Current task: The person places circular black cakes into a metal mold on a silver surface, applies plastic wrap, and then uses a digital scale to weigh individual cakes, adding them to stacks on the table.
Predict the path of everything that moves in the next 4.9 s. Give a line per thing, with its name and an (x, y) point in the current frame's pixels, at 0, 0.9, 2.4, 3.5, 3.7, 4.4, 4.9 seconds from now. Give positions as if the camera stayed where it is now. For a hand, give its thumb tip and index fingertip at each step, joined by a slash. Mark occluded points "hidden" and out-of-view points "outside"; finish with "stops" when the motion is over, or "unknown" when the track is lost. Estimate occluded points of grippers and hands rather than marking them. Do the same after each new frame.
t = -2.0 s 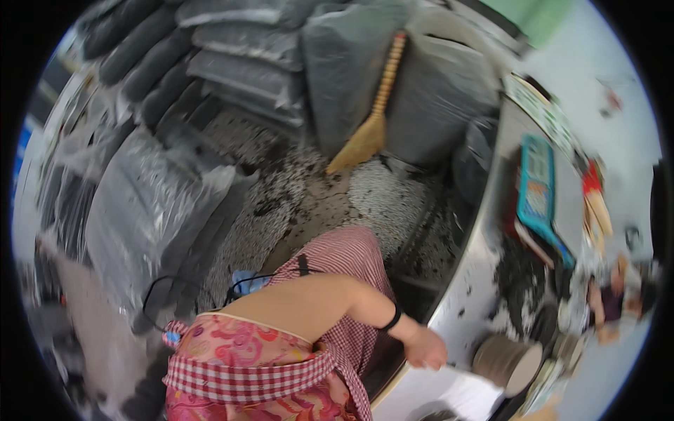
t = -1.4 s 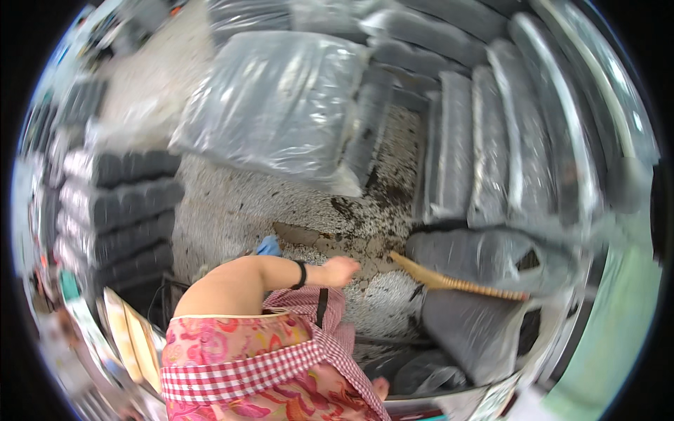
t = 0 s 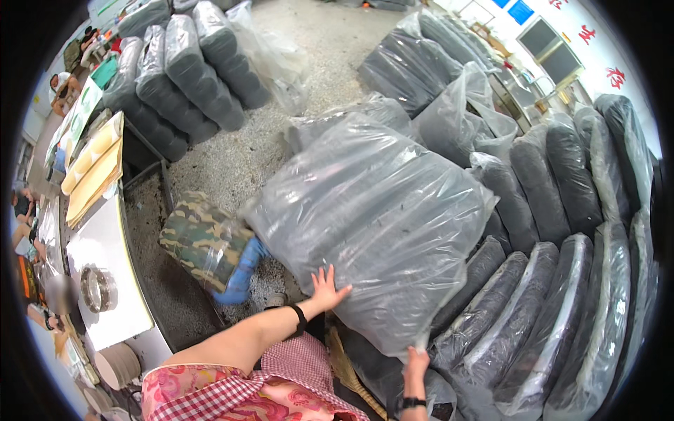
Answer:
large clear plastic bag of black cakes: (369, 226) (366, 282) (301, 284) (308, 294) (305, 292) (305, 293) (329, 277)
left hand: (350, 285)/(327, 263) (347, 364)/(346, 355) (350, 359)/(351, 350) (335, 358)/(334, 349) (346, 345)/(346, 341) (338, 344)/(328, 332) (265, 282)/(267, 270)
right hand: (409, 345)/(411, 342) (402, 419)/(406, 413) (350, 353)/(361, 358) (342, 368)/(342, 368) (337, 370)/(339, 373) (360, 356)/(366, 362) (317, 330)/(324, 313)

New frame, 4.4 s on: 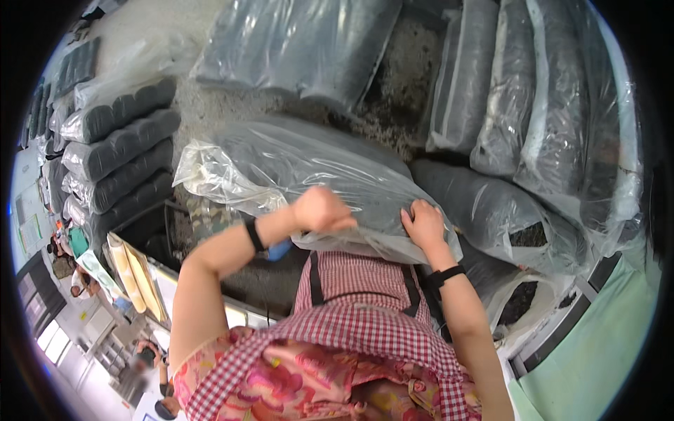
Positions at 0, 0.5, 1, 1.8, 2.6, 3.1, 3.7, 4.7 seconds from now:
large clear plastic bag of black cakes: (316, 184) (320, 156) (305, 184) (286, 178) (288, 189) (294, 191) (294, 189) (277, 192)
left hand: (355, 225)/(335, 220) (261, 216)/(252, 207) (278, 223)/(277, 214) (279, 216)/(279, 203) (286, 221)/(279, 210) (280, 184)/(277, 178) (271, 168)/(263, 164) (227, 223)/(222, 212)
right hand: (404, 212)/(415, 214) (334, 219)/(326, 199) (299, 209)/(302, 199) (310, 236)/(314, 227) (308, 233)/(317, 228) (306, 231)/(316, 228) (308, 219)/(318, 218) (251, 217)/(242, 207)

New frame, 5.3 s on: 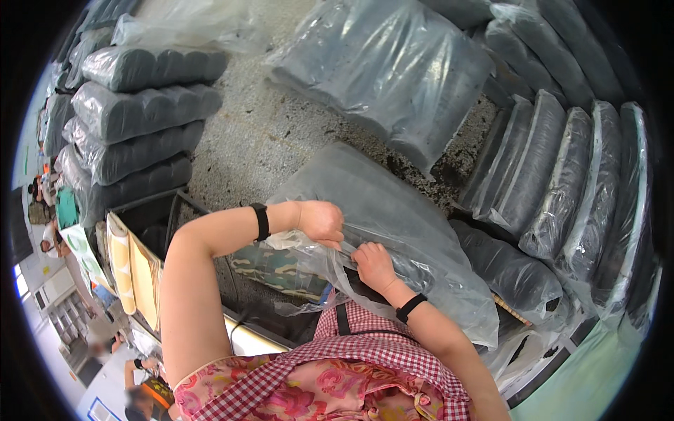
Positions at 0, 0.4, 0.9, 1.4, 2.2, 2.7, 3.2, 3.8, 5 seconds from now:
large clear plastic bag of black cakes: (384, 237) (383, 233) (404, 222) (393, 208) (452, 180) (456, 162) (456, 162) hidden hidden
tall stack of round black cakes: hidden (400, 240) (400, 240) (400, 240) (445, 184) (442, 172) (486, 178) (522, 395) outside
left hand: (331, 249)/(326, 233) (294, 236)/(277, 229) (315, 250)/(299, 246) (302, 246)/(289, 245) (401, 136)/(389, 116) (370, 130)/(349, 85) (369, 120)/(361, 82) (556, 386)/(579, 387) outside
right hand: (358, 259)/(355, 256) (408, 214)/(409, 215) (404, 182)/(401, 157) (394, 78)/(394, 78) (486, 268)/(485, 277) (499, 227)/(518, 225) (527, 266)/(546, 255) (455, 412)/(456, 416) outside

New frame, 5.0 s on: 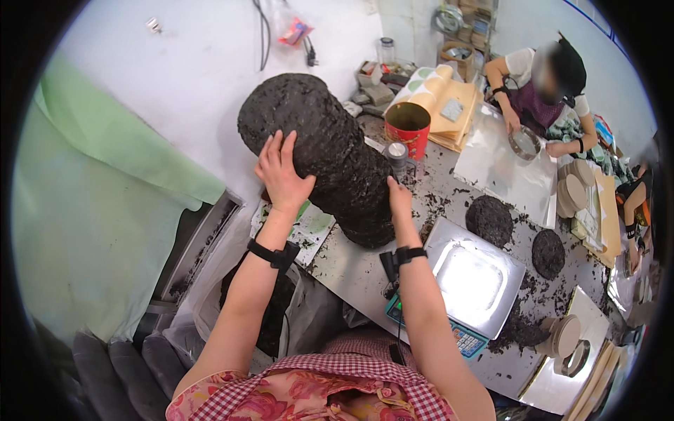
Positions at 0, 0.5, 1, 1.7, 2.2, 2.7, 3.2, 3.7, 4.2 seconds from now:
tall stack of round black cakes: (321, 158) (308, 241) (344, 241) (341, 246) (352, 256) stops
round black cake: hidden hidden hidden hidden (462, 278) (466, 279) (466, 279) (471, 280) (515, 286)
left hand: (304, 173)/(293, 133) (288, 283)/(274, 255) (334, 291)/(342, 273) (327, 246)/(298, 228) (462, 315)/(472, 307) (396, 225)/(387, 208) (317, 239)/(302, 219) (479, 269)/(475, 257) (497, 284)/(502, 253)
right hand: (387, 179)/(390, 186) (355, 289)/(356, 273) (388, 251)/(389, 245) (525, 366)/(527, 362) (526, 362)/(529, 355) (516, 374)/(528, 376) (540, 310)/(540, 308) (488, 304)/(492, 296) (537, 307)/(532, 297)

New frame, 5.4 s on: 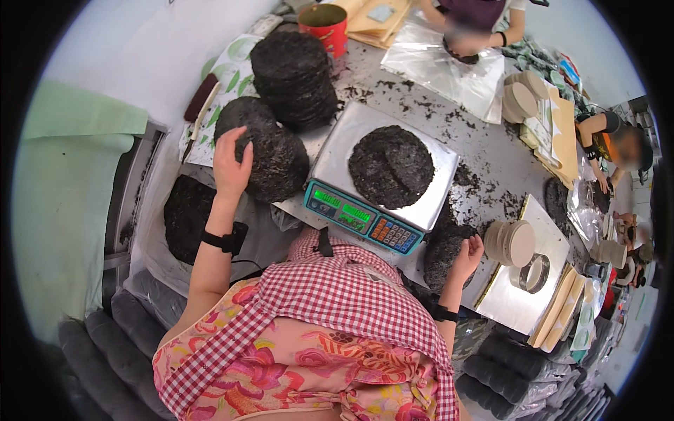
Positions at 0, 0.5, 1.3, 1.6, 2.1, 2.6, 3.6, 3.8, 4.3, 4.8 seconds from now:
round black cake: (391, 166) (389, 165) (388, 165) (385, 182) (423, 188) (399, 86) stops
torn black cake: hidden (274, 164) (251, 120) (385, 127) (450, 177) (439, 101) hidden hidden hidden hidden
round black cake: hidden hidden hidden hidden hidden (241, 127) (389, 168) (389, 168) (391, 162) (476, 182)
left hand: (252, 146)/(242, 130) (261, 168)/(243, 145) (236, 111)/(231, 109) (347, 116)/(339, 111) (410, 169)/(408, 138) (231, 139)/(208, 137) (268, 142)/(273, 142) (312, 126)/(315, 122) (389, 173)/(397, 153) (420, 169)/(428, 144)
right hand: (465, 240)/(476, 235) (405, 184)/(428, 167) (390, 161)/(399, 141) (399, 144)/(412, 139) (467, 195)/(458, 185) (454, 112)/(444, 108) (442, 262)/(459, 261) (453, 239)/(470, 233) (460, 189)/(460, 192) (476, 200)/(484, 198)

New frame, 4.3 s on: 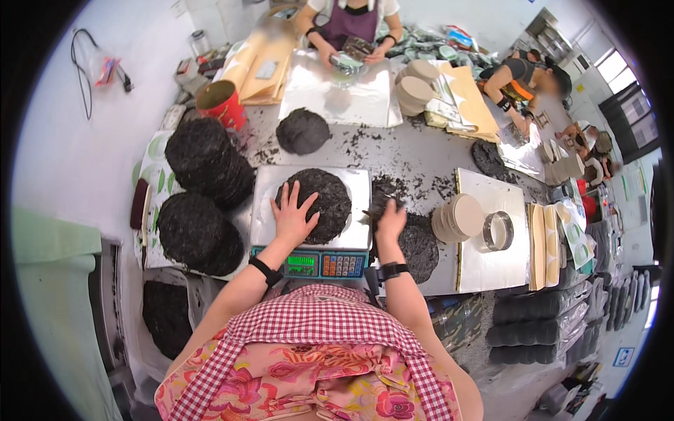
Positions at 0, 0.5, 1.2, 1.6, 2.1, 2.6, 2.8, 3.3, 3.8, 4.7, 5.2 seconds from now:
round black cake: (314, 205) (400, 186) (475, 157) stops
round black cake: hidden hidden (199, 222) (194, 219) (309, 209) (299, 218) (299, 218) (299, 218) (328, 149) (290, 133) (290, 133)
round black cake: hidden hidden (415, 249) (410, 245) (423, 226) (363, 215) (333, 169) (367, 169) (352, 142) (357, 198) (317, 201)
round black cake: hidden hidden hidden hidden hidden hidden hidden hidden (185, 230) (299, 217) hidden
left hand: (317, 215)/(316, 195) (340, 200)/(338, 175) (187, 233)/(167, 232) (177, 225)/(168, 225) (305, 247)/(307, 232) (340, 202)/(336, 189) (307, 159)/(290, 145) (287, 194)/(281, 181) (227, 201)/(209, 189) (306, 202)/(307, 191) (284, 204)/(266, 178)
right hand: (387, 199)/(390, 202) (407, 201)/(414, 195) (359, 245)/(364, 231) (418, 263)/(435, 265) (433, 240)/(442, 230) (397, 220)/(393, 205) (353, 184)/(352, 172) (388, 178)/(375, 173) (386, 142)/(375, 141) (384, 205)/(382, 193) (344, 198)/(343, 190)

